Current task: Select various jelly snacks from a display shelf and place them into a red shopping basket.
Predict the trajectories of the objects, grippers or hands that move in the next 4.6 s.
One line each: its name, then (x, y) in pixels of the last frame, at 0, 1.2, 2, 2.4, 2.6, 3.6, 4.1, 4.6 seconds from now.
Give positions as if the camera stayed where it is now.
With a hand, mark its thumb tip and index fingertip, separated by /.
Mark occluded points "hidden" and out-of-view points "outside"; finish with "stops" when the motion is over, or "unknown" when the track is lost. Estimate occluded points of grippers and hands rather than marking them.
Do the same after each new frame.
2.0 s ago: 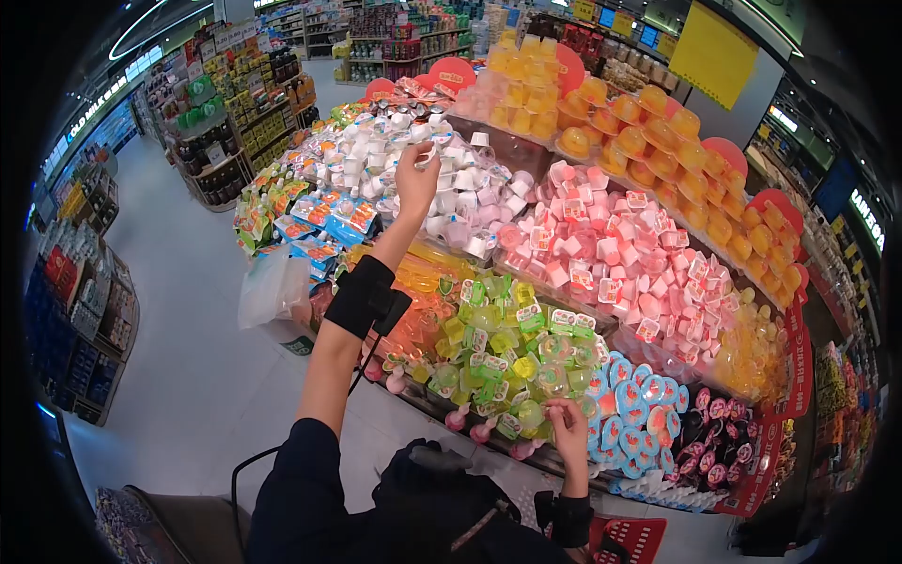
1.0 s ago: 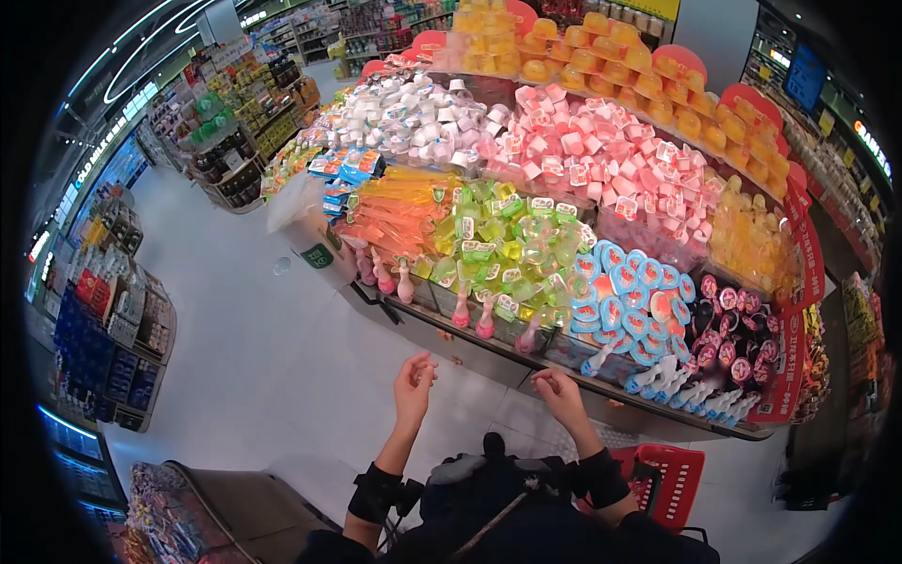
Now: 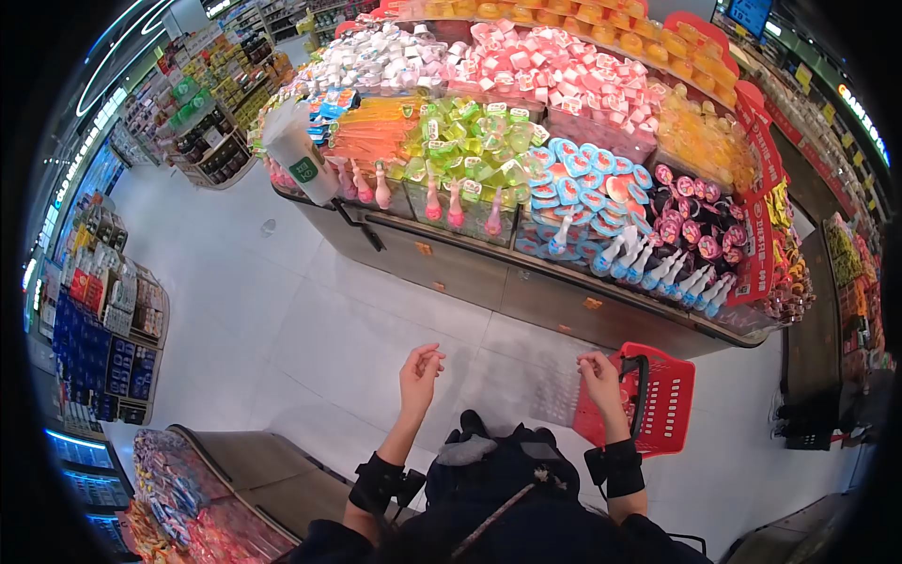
left hand: (435, 354)/(437, 343) (622, 445)/(622, 438) (607, 440)/(605, 433) (610, 438)/(606, 434) (605, 438)/(600, 434) (576, 430)/(573, 429) unknown
right hand: (582, 358)/(580, 356) (673, 421)/(671, 420) (664, 418)/(664, 417) (661, 409)/(659, 411) (659, 406)/(659, 405) (638, 397)/(641, 388) (636, 392)/(638, 386) (636, 398)/(638, 393)

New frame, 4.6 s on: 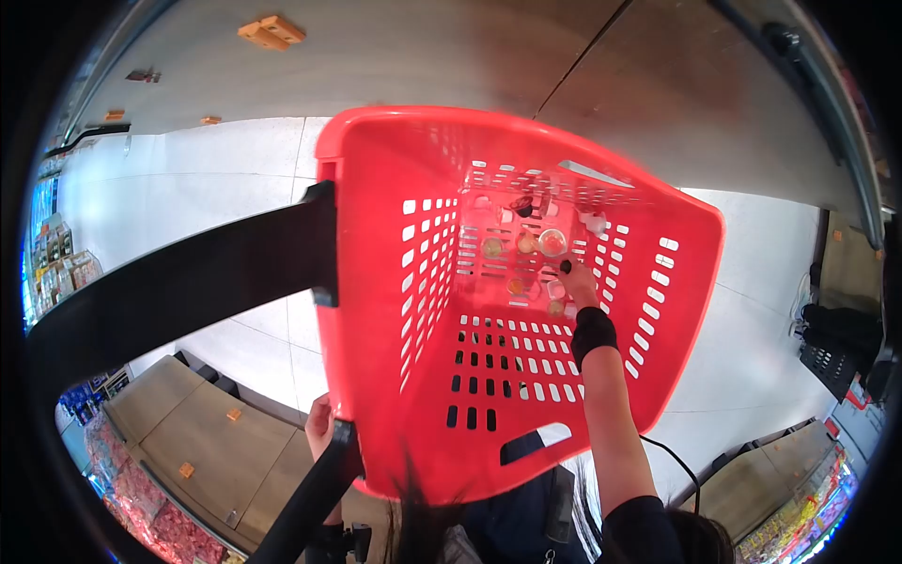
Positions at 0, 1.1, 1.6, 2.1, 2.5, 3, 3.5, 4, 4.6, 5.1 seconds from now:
dark jelly cup with purple lid: (565, 266) (592, 491) hidden hidden hidden hidden hidden hidden hidden hidden
right hand: (559, 269)/(564, 255) (574, 562)/(601, 533) unknown

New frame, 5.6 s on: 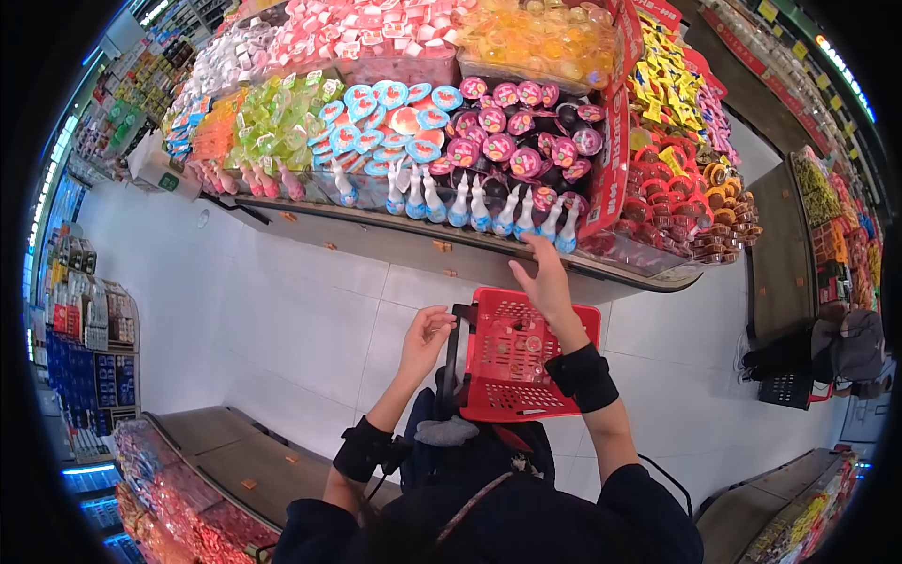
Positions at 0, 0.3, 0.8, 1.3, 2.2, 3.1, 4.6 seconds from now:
green jelly cup: hidden hidden hidden hidden hidden (543, 374) (525, 403)
left hand: (447, 324)/(445, 307) (485, 366)/(480, 350) (510, 394)/(505, 382) (513, 392)/(510, 383) (518, 388)/(512, 375) (512, 392)/(507, 379) (524, 424)/(501, 407)
right hand: (515, 262)/(525, 233) (542, 323)/(550, 300) (550, 355)/(556, 341) (546, 367)/(549, 360) (540, 365)/(542, 356) (537, 361)/(539, 353) (532, 405)/(518, 391)

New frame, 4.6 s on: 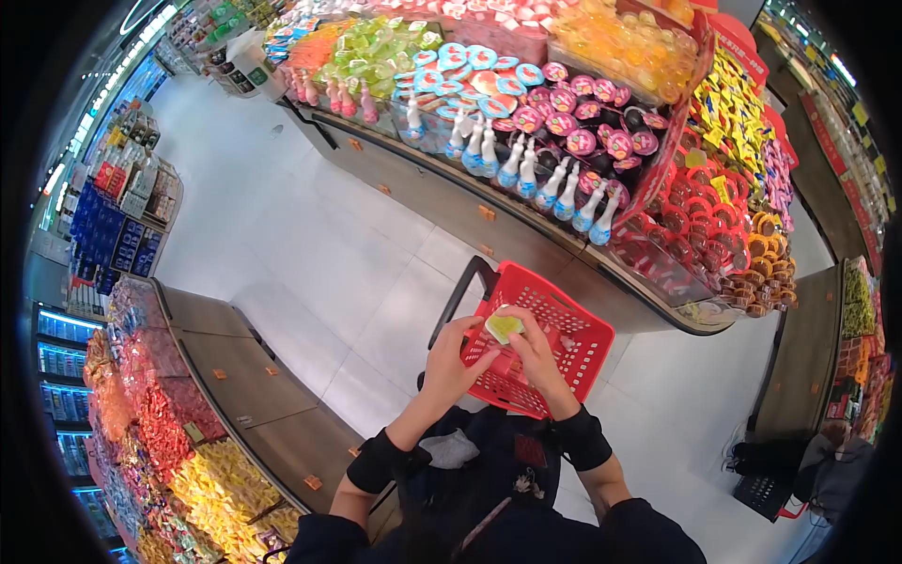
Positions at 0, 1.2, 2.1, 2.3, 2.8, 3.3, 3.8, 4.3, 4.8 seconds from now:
green jelly cup: (503, 327) (240, 204) (268, 115) (277, 103) (296, 61) (331, 21) hidden hidden hidden
left hand: (494, 350)/(478, 319) (229, 205)/(242, 197) (258, 121)/(270, 114) (267, 108)/(278, 102) (288, 62)/(299, 60) (333, 16)/(333, 17) (341, 14)/(338, 11) (321, 35)/(323, 29) (295, 92)/(297, 87)
right hand: (509, 333)/(501, 313) (306, 231)/(313, 200) (344, 146)/(349, 135) (346, 136)/(352, 125) (343, 91)/(350, 84) (352, 74)/(359, 68) (357, 73)/(365, 66) (359, 80)/(366, 73) (369, 112)/(376, 103)

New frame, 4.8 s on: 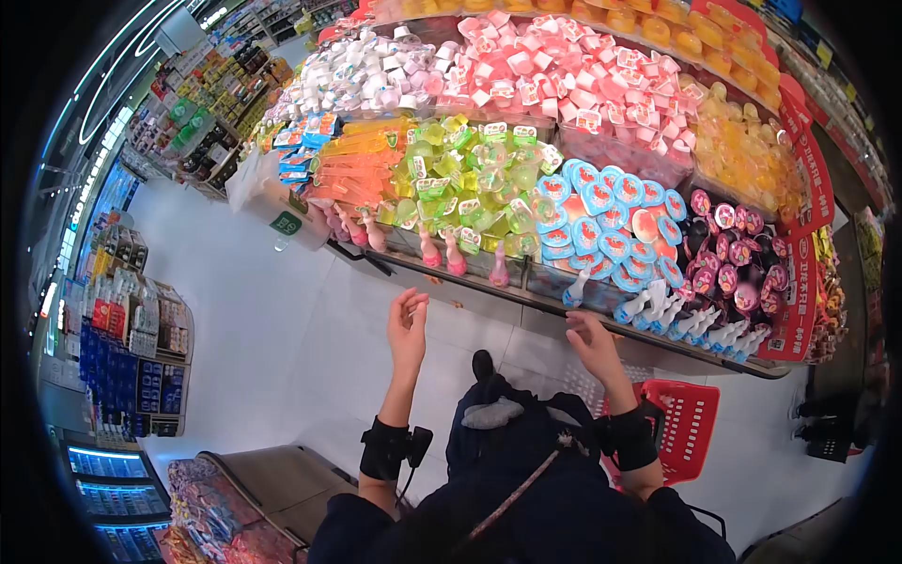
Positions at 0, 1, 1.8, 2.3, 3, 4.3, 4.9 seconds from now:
left hand: (423, 302)/(416, 287) (453, 465)/(448, 452) (575, 498)/(575, 488) (634, 471)/(631, 464) (605, 476)/(604, 470) (584, 455)/(581, 452) (597, 475)/(595, 471)
right hand: (570, 331)/(571, 312) (571, 434)/(568, 423) (692, 449)/(693, 445) (685, 437)/(685, 434) (658, 433)/(659, 422) (637, 412)/(643, 402) (667, 424)/(670, 411)

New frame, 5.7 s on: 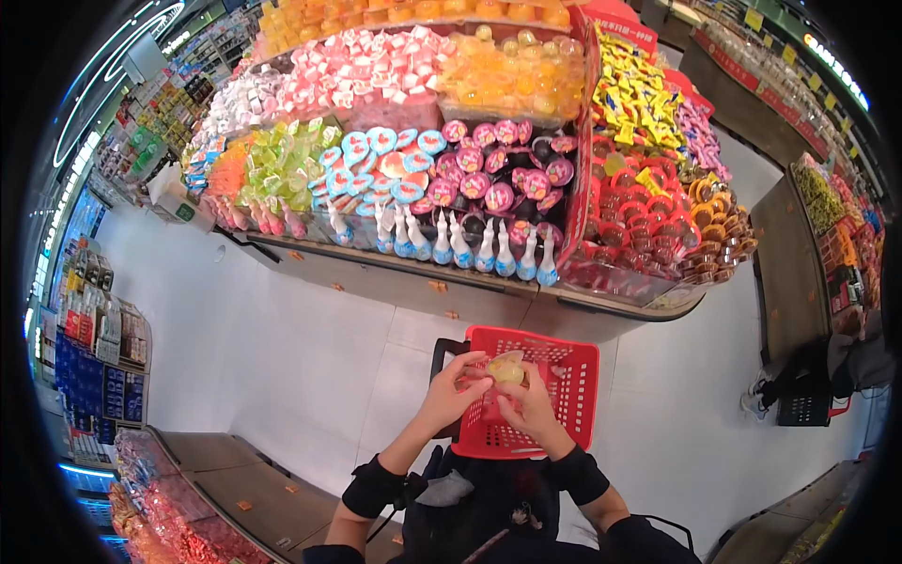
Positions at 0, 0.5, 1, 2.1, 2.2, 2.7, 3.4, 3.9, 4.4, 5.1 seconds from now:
yellow jelly cup: (506, 371) (478, 385) (366, 359) (268, 288) (268, 275) (308, 205) (435, 79) (513, 50) (503, 51) hidden
left hand: (484, 380)/(483, 353) (467, 390)/(469, 362) (373, 377)/(354, 338) (251, 308)/(241, 278) (250, 299)/(242, 274) (270, 256)/(269, 242) (321, 185)/(322, 176) (327, 174)/(328, 167) (324, 177)/(325, 169) (285, 211)/(287, 201)
right hand: (501, 395)/(498, 377) (480, 411)/(466, 395) (392, 369)/(393, 339) (269, 288)/(278, 274) (266, 278)/(279, 260) (301, 219)/(316, 189) (429, 84)/(445, 68) (501, 56)/(515, 42) (494, 55)/(508, 42) (368, 150)/(374, 139)

